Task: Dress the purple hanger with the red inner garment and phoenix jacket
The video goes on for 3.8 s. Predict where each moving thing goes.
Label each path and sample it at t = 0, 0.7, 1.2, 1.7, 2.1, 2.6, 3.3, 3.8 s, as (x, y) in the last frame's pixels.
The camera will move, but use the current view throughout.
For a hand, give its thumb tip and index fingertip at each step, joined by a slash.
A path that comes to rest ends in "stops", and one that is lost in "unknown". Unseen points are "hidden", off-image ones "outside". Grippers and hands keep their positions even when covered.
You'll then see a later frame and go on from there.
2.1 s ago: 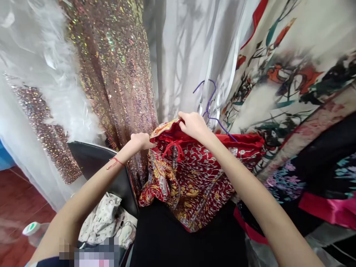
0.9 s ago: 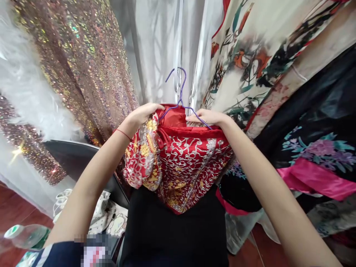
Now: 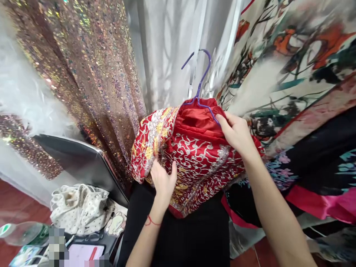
red and gold phoenix jacket: (153, 141) (132, 131) (143, 130) (171, 111) (191, 109) (192, 115) (198, 118) (200, 122)
left hand: (173, 160)/(157, 156) (134, 132)/(118, 129) (137, 143)/(135, 135) (128, 118)/(130, 112) (138, 109)/(139, 98) (133, 109)/(133, 108) (131, 116)/(129, 110) (137, 132)/(125, 120)
right hand: (216, 116)/(215, 126) (214, 117)/(209, 124) (213, 119)/(210, 127) (230, 112)/(222, 114) (250, 106)/(240, 111) (274, 118)/(271, 130) (290, 129)/(281, 132) (281, 132)/(299, 143)

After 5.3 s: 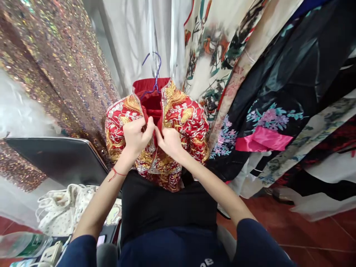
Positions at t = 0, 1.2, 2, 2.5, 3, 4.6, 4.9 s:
left hand: (149, 118)/(143, 132) (150, 169)/(152, 169) (160, 175)/(160, 175) (160, 176)/(159, 176) (156, 174)/(155, 175) (164, 179)/(163, 175) (164, 177)/(163, 174)
right hand: (155, 131)/(157, 135) (163, 170)/(162, 171) (167, 172)/(165, 172) (169, 173)/(166, 173) (172, 173)/(170, 172) unknown

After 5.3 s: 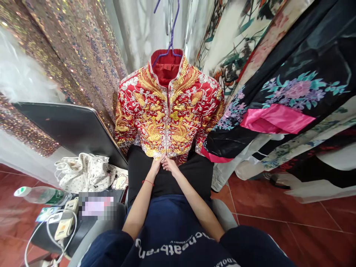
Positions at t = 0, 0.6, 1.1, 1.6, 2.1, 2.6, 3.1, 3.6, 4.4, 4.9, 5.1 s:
red and gold phoenix jacket: (169, 110) (169, 110) (169, 110) (170, 109) (169, 105) (169, 101) (168, 93) (171, 90) (166, 95) (165, 99) (165, 101)
right hand: (164, 154)/(163, 161) (167, 158)/(167, 161) (165, 153)/(165, 157) (166, 128)/(165, 130) (164, 126)/(164, 132) (166, 101)/(164, 108) (163, 91)/(160, 98) (163, 91)/(166, 103) (200, 69)/(199, 78) (197, 78)/(200, 86) (198, 80)/(201, 80)

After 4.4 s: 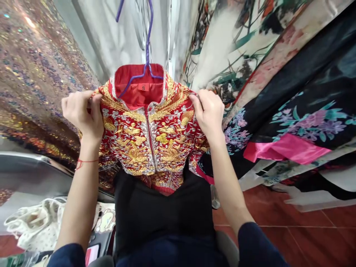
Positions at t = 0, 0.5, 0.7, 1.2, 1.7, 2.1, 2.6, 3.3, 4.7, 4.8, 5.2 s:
red and gold phoenix jacket: (150, 126) (150, 129) (151, 131) (150, 133) (152, 130) (154, 129) (154, 130) (154, 128) (159, 129) stops
left hand: (97, 97)/(95, 97) (102, 99)/(97, 117) (117, 112)/(106, 110) (114, 117)/(101, 122) (117, 118)/(103, 125) (119, 118)/(104, 126) (119, 119)/(105, 126) (122, 125)/(110, 115) (156, 169)/(155, 175) (154, 170)/(152, 178) (141, 157)/(149, 154)
right hand: (190, 95)/(189, 102) (187, 102)/(191, 109) (189, 105)/(192, 102) (192, 111)/(198, 104) (149, 124)/(154, 127) (148, 128)/(152, 126) (152, 121)/(153, 128) (156, 134)/(157, 142) (162, 170)/(161, 175) unknown

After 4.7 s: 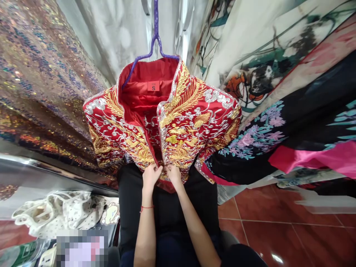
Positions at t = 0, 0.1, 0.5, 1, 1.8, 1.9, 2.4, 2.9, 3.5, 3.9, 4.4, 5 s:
red and gold phoenix jacket: (164, 122) (165, 123) (166, 124) (163, 126) (198, 146) (200, 150) (330, 213) (204, 224) outside outside outside outside
red embroidered inner garment: (164, 180) (164, 180) (164, 180) (164, 180) (145, 153) (143, 154) (150, 166) (119, 260) stops
left hand: (160, 166)/(159, 173) (158, 167)/(157, 176) (145, 156)/(153, 151) (115, 131)/(105, 125) (92, 108)/(87, 118) (91, 108)/(83, 119) (81, 116)/(73, 115) (201, 251)/(177, 199) outside/(171, 261) unknown

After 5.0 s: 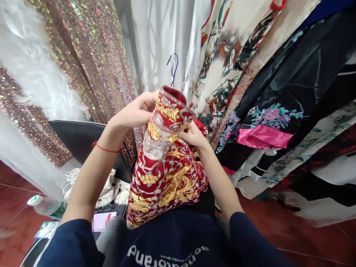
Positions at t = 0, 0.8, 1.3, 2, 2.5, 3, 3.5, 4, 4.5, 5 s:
red and gold phoenix jacket: (166, 163) (105, 109) (87, 134) stops
red embroidered inner garment: (200, 132) (200, 132) (200, 132) (200, 132) (167, 126) (169, 123) (175, 130) (171, 121) (171, 127) (169, 119)
right hand: (170, 132)/(165, 125) (115, 111)/(111, 104) (98, 158)/(94, 160) (144, 139)/(142, 138) (172, 119)/(174, 120) (174, 124)/(170, 120) (202, 135)/(199, 137) (164, 127)/(165, 126) (190, 125)/(188, 134) (157, 121)/(159, 123)

